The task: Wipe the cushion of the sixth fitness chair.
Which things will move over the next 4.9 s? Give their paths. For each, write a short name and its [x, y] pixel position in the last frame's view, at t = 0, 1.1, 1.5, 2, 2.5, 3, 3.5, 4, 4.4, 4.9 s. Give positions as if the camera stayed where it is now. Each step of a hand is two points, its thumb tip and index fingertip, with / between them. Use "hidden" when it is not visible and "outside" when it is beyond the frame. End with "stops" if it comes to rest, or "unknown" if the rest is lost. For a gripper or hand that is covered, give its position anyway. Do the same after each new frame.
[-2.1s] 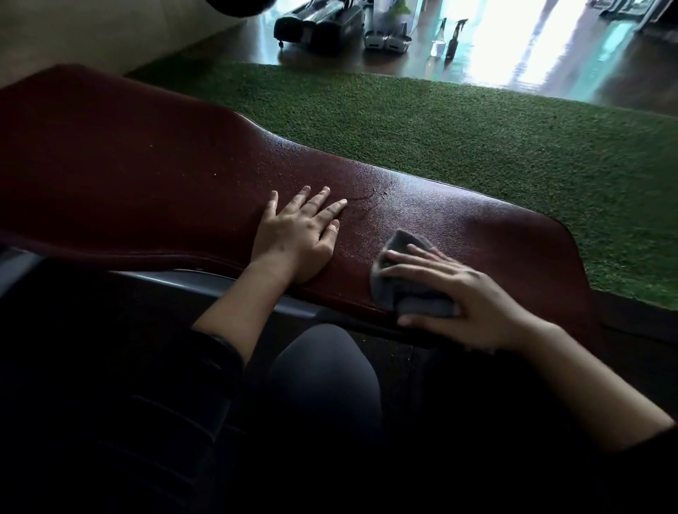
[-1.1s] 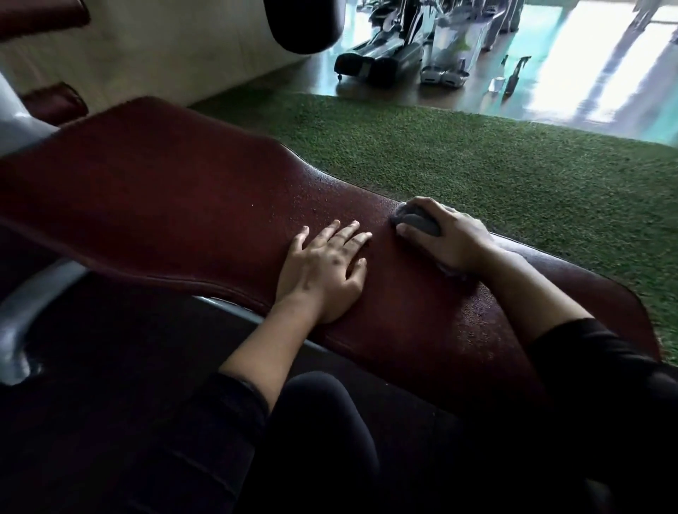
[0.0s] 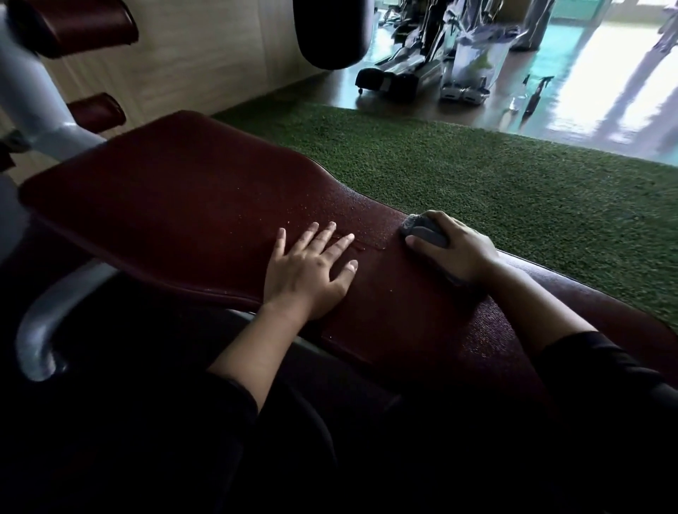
grey cleaning cloth: [428, 233] [405, 268] [359, 238] [387, 231] [330, 249] [359, 261] [366, 271] [328, 301] [331, 244] [310, 226]
left hand: [353, 260]/[350, 227] [335, 254]/[334, 221] [329, 248]/[324, 222] [302, 245]/[300, 215] [275, 240]/[279, 212] [267, 236]/[278, 212] [265, 236]/[277, 213] [265, 235]/[273, 213] [252, 220]/[254, 195] [243, 201]/[248, 176]
right hand: [407, 239]/[419, 214] [394, 295]/[384, 246] [340, 260]/[342, 222] [363, 249]/[370, 214] [302, 275]/[307, 228] [343, 287]/[336, 242] [356, 305]/[335, 255] [329, 344]/[297, 288] [314, 270]/[310, 228] [288, 248]/[305, 210]

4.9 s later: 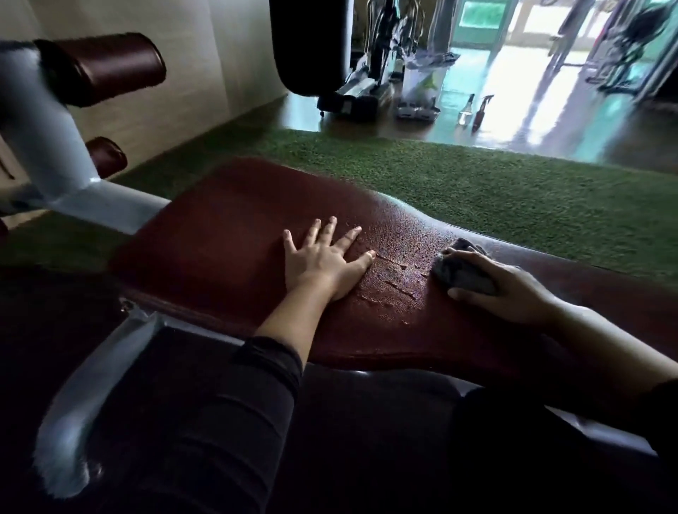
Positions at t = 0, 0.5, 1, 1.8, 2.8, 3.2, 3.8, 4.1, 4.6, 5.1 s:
grey cleaning cloth: [464, 270] [434, 264] [420, 253] [416, 245] [422, 222] [396, 258] [366, 314] [405, 275] [403, 305] [399, 327]
left hand: [373, 251]/[358, 224] [369, 245]/[355, 218] [363, 243]/[349, 217] [355, 240]/[346, 215] [349, 239]/[341, 214] [335, 260]/[330, 230] [307, 264]/[316, 239] stops
right hand: [452, 296]/[442, 254] [422, 289]/[410, 247] [411, 278]/[391, 238] [402, 264]/[389, 234] [407, 229]/[410, 205] [379, 278]/[378, 235] [358, 355]/[338, 298] [395, 303]/[376, 261] [401, 341]/[373, 293] [403, 372]/[368, 318]

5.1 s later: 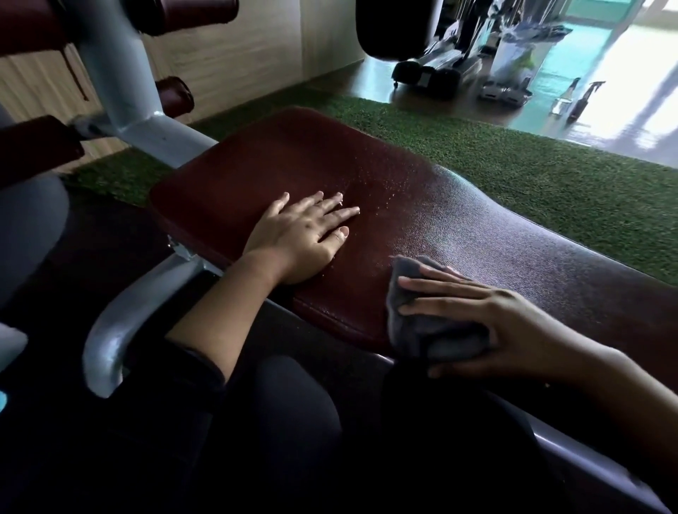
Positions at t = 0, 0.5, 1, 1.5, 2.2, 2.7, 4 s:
grey cleaning cloth: [434, 316] [390, 217] [350, 175] [379, 186] [355, 174] [413, 178] [352, 242]
left hand: [346, 227]/[359, 202] [331, 190]/[328, 161] [312, 172]/[310, 150] [315, 177]/[311, 151] [314, 175]/[313, 150] [312, 176]/[311, 151] [262, 205]/[282, 183]
right hand: [428, 367]/[400, 297] [374, 244]/[364, 180] [332, 194]/[324, 164] [361, 205]/[355, 174] [336, 187]/[333, 160] [391, 190]/[399, 162] [340, 276]/[323, 223]

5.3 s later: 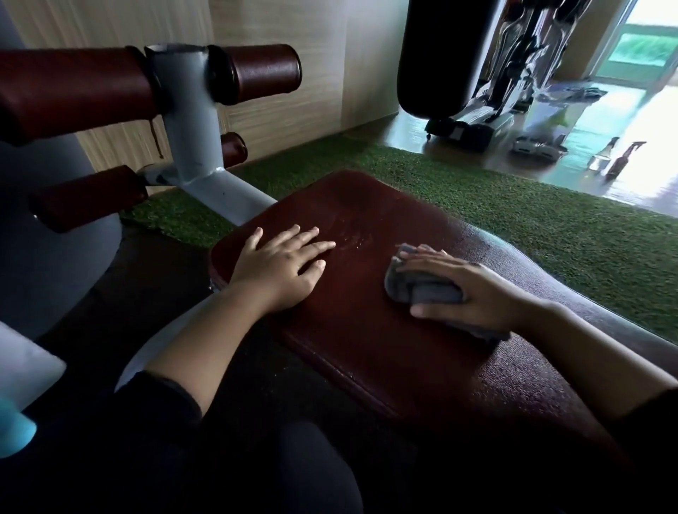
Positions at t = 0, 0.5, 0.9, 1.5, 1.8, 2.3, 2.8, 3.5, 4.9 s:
grey cleaning cloth: [426, 284] [372, 235] [379, 192] [378, 193] [350, 215] [374, 205] [328, 186] [315, 210] [280, 245]
left hand: [321, 259]/[334, 237] [326, 221]/[322, 194] [322, 218]/[317, 192] [318, 216]/[316, 191] [317, 216]/[309, 189] [318, 219]/[310, 192] [289, 225]/[277, 196] [282, 222]/[273, 193] [231, 243]/[229, 223]
right hand: [411, 312]/[394, 264] [358, 253]/[344, 222] [361, 196]/[358, 175] [361, 196]/[360, 178] [332, 223]/[329, 203] [357, 206]/[365, 186] [309, 185]/[311, 169] [302, 221]/[293, 192] [259, 261]/[251, 226]

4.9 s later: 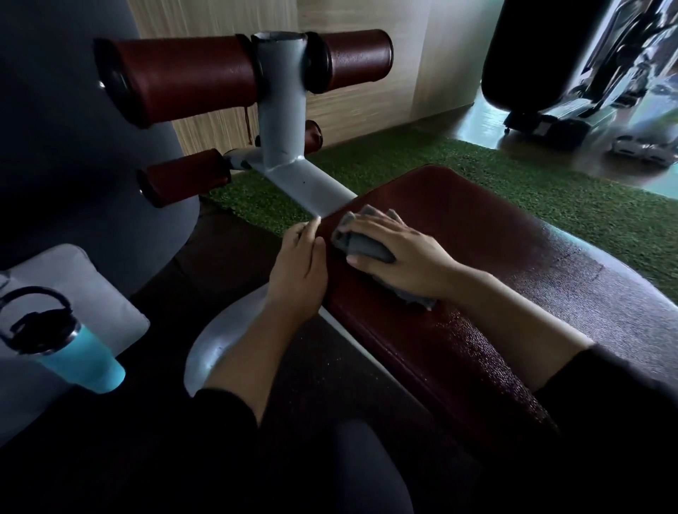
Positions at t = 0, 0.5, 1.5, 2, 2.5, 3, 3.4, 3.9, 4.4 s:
grey cleaning cloth: [368, 242] [362, 240] [408, 254] [363, 236] [380, 243] [375, 241] [354, 218] [377, 281] [424, 273]
left hand: [317, 234]/[315, 214] [318, 234]/[316, 212] [419, 242]/[401, 230] [399, 253]/[372, 226] [407, 265]/[398, 242] [395, 261]/[390, 242] [369, 225]/[365, 204] [351, 229]/[346, 213] [388, 242]/[386, 228]
right hand: [346, 256]/[339, 219] [345, 251]/[336, 216] [443, 241]/[424, 225] [432, 262]/[421, 233] [432, 261]/[420, 230] [430, 262]/[420, 229] [430, 262]/[420, 231] [358, 251]/[358, 218] [396, 274]/[393, 239]

